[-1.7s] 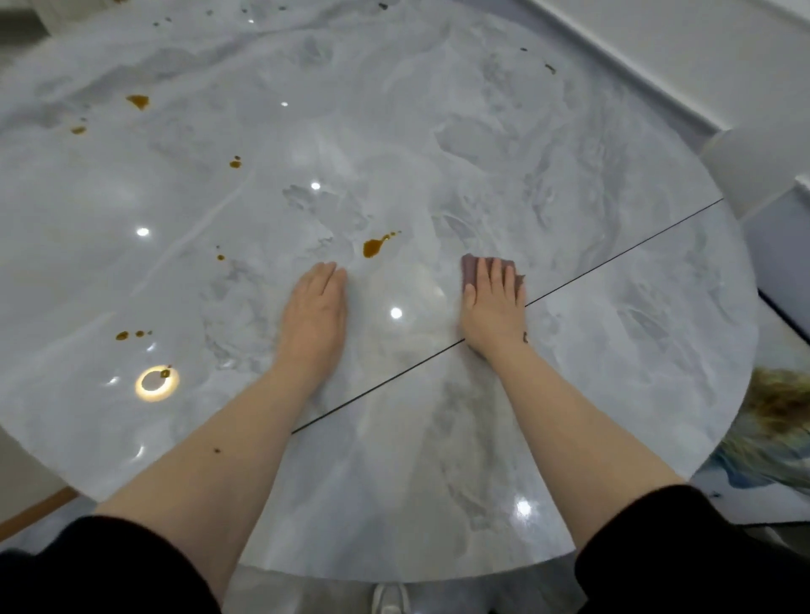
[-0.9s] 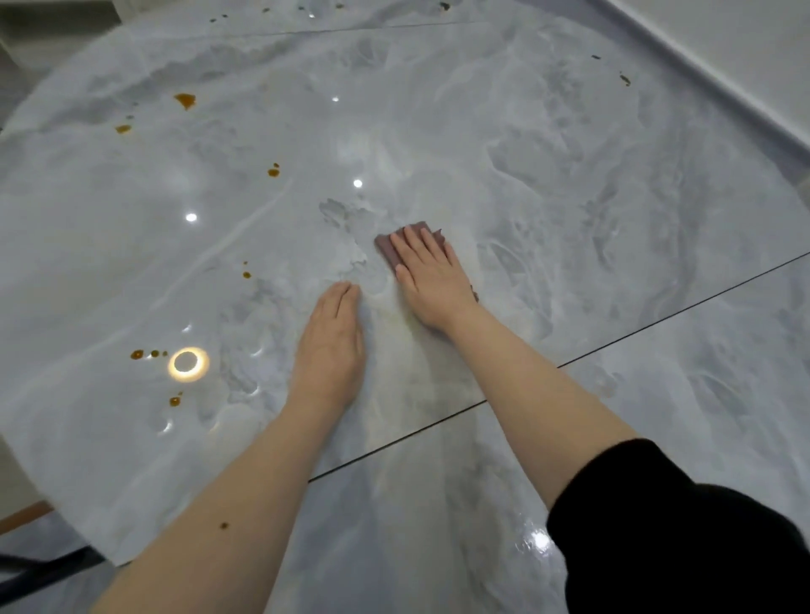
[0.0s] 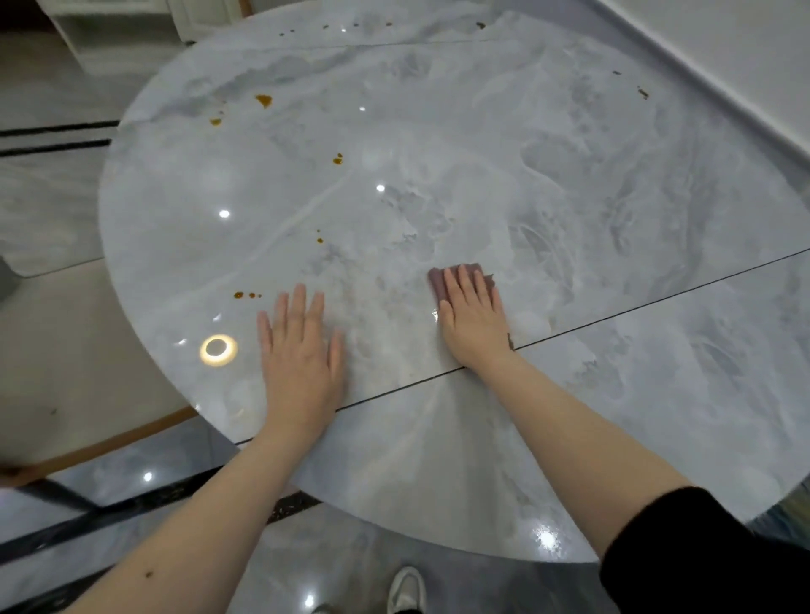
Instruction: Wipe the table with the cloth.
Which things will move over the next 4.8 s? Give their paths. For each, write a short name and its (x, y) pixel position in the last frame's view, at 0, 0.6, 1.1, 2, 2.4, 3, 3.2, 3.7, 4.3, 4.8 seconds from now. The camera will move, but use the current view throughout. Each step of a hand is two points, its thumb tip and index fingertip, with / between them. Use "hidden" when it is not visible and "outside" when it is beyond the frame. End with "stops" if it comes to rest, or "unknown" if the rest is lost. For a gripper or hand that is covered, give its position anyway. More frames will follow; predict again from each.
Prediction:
mauve cleaning cloth: (461, 286) (320, 280) (255, 322) (315, 243) (302, 217) (348, 194) (288, 202) (383, 169) (325, 168) (281, 227)
left hand: (331, 332)/(313, 298) (191, 323)/(161, 297) (185, 316)/(155, 287) (206, 271)/(190, 244) (246, 218)/(229, 189) (251, 212)/(234, 181) (244, 204)/(237, 187) (246, 154)/(263, 150) (246, 160)/(265, 154) (246, 159)/(260, 149)
right hand: (446, 299)/(449, 267) (298, 294)/(303, 258) (241, 346)/(238, 309) (302, 256)/(306, 226) (292, 229)/(293, 204) (338, 202)/(346, 177) (273, 213)/(285, 191) (364, 170)/(384, 154) (316, 179)/(322, 159) (273, 242)/(274, 222)

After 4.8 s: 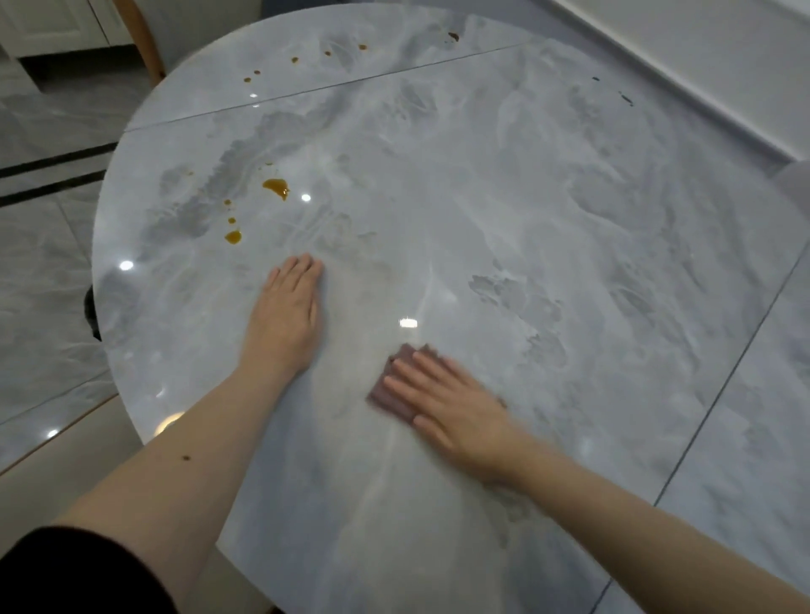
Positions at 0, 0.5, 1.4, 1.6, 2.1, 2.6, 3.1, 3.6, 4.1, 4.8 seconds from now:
mauve cleaning cloth: (409, 382) (374, 409) (386, 277) (336, 248) (240, 180) (280, 176) (240, 170) (235, 147) (280, 125) (236, 119)
left hand: (312, 291)/(312, 264) (307, 298)/(313, 275) (190, 289)/(184, 267) (175, 264)/(167, 247) (172, 227)/(162, 200) (174, 214)/(150, 189) (191, 213)/(149, 187) (185, 212)/(132, 190) stops
right hand: (414, 410)/(390, 374) (367, 450)/(351, 403) (376, 294)/(375, 260) (318, 265)/(323, 231) (235, 196)/(222, 168) (279, 192)/(269, 168) (243, 188)/(227, 161) (234, 163)/(220, 138) (269, 136)/(272, 111) (238, 128)/(237, 117)

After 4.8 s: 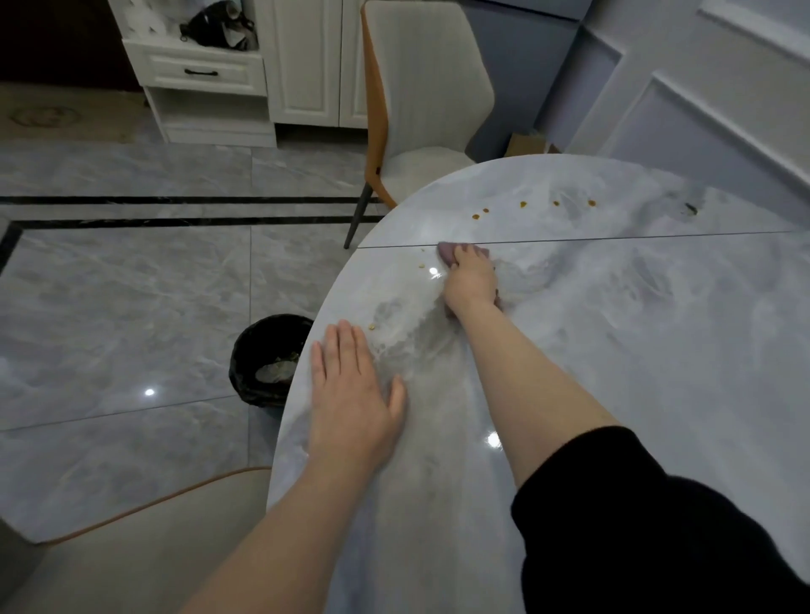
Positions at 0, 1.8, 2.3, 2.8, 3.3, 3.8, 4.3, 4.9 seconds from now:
mauve cleaning cloth: (458, 257) hidden hidden hidden outside outside (246, 228) (276, 290)
left hand: (396, 374)/(352, 326) outside unknown

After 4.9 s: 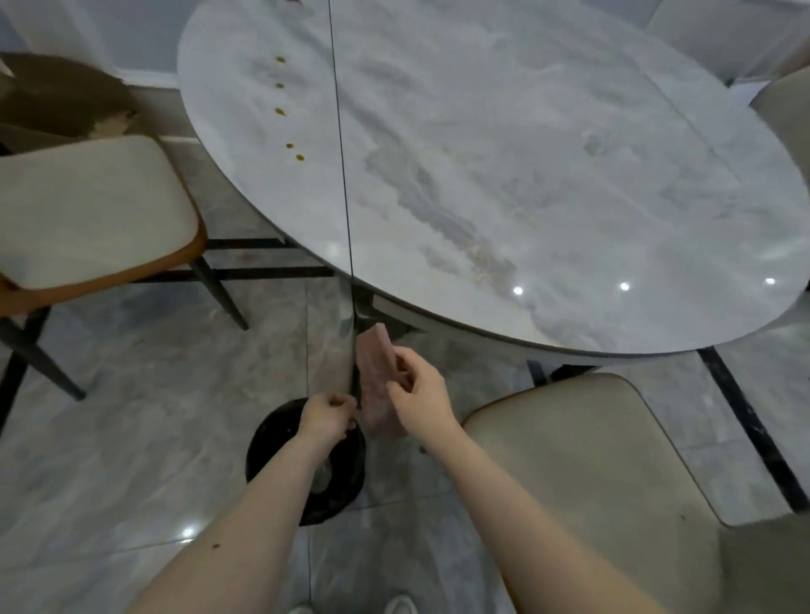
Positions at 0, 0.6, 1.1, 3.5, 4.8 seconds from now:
mauve cleaning cloth: (378, 380) (333, 432) (338, 440) (431, 325) (270, 415)
teal trash bin with black liner: (308, 461) (308, 461) (324, 465) (418, 419) (306, 434)
left hand: (350, 400)/(355, 405) (275, 474)/(242, 473) (297, 481)/(299, 489) (384, 432)/(372, 436) (244, 474)/(243, 477)
right hand: (391, 386)/(376, 353) (341, 432)/(332, 415) (345, 437)/(338, 415) (474, 334)/(440, 317) (280, 414)/(275, 398)

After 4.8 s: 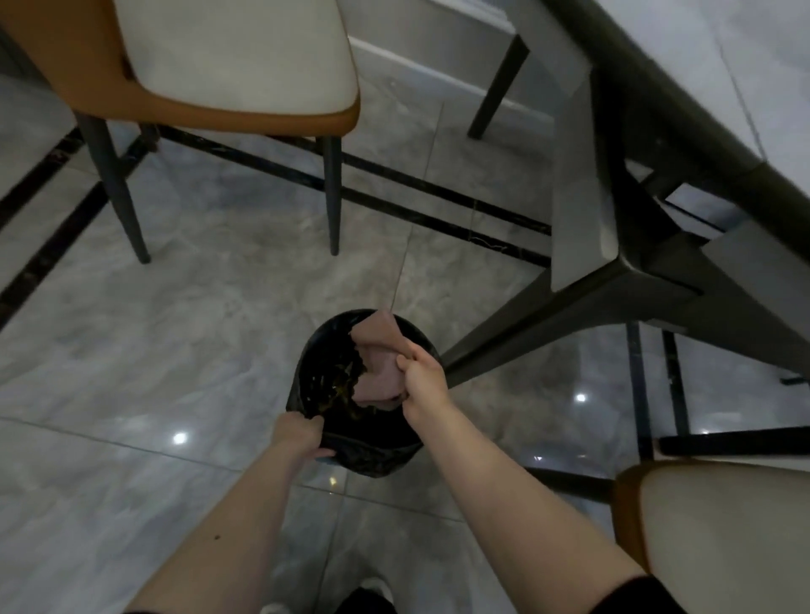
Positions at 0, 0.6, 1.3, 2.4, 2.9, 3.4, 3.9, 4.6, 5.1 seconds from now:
mauve cleaning cloth: (381, 361) (374, 349) (316, 16) outside outside outside outside outside outside
teal trash bin with black liner: (361, 395) (369, 403) (382, 411) stops
left hand: (319, 423)/(312, 424) (328, 399)/(310, 419) (313, 13)/(310, 1) outside outside outside outside outside outside
right hand: (396, 364)/(392, 341) (389, 351)/(388, 330) (346, 15)/outside outside outside outside outside outside outside

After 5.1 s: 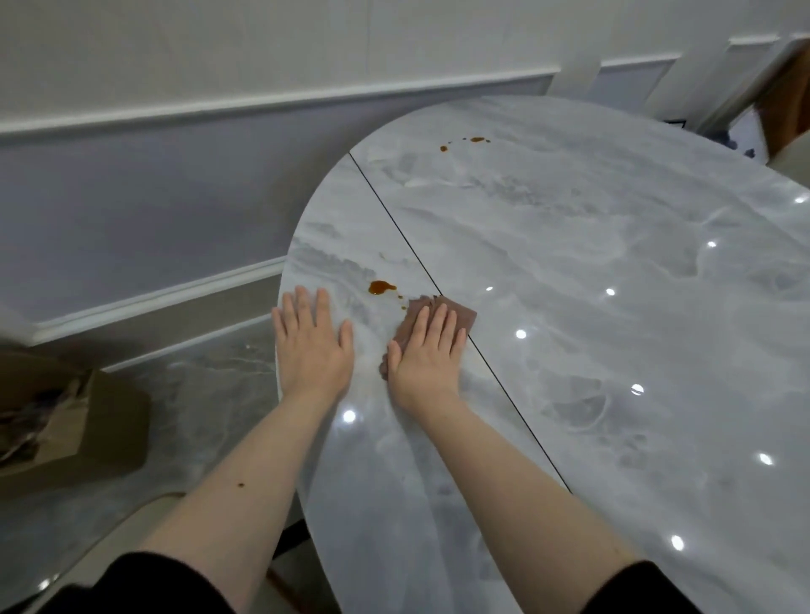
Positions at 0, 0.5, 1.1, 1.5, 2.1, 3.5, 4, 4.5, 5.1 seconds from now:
mauve cleaning cloth: (428, 328) (405, 441) (433, 386) (469, 503) outside hidden outside outside (42, 418)
left hand: (344, 320)/(315, 286) (327, 387)/(312, 351) (332, 399)/(314, 363) (330, 455)/(325, 408) outside/(354, 609) unknown
right hand: (397, 339)/(432, 305) (389, 480)/(394, 410) (403, 401)/(426, 358) (456, 530)/(459, 464) outside unknown

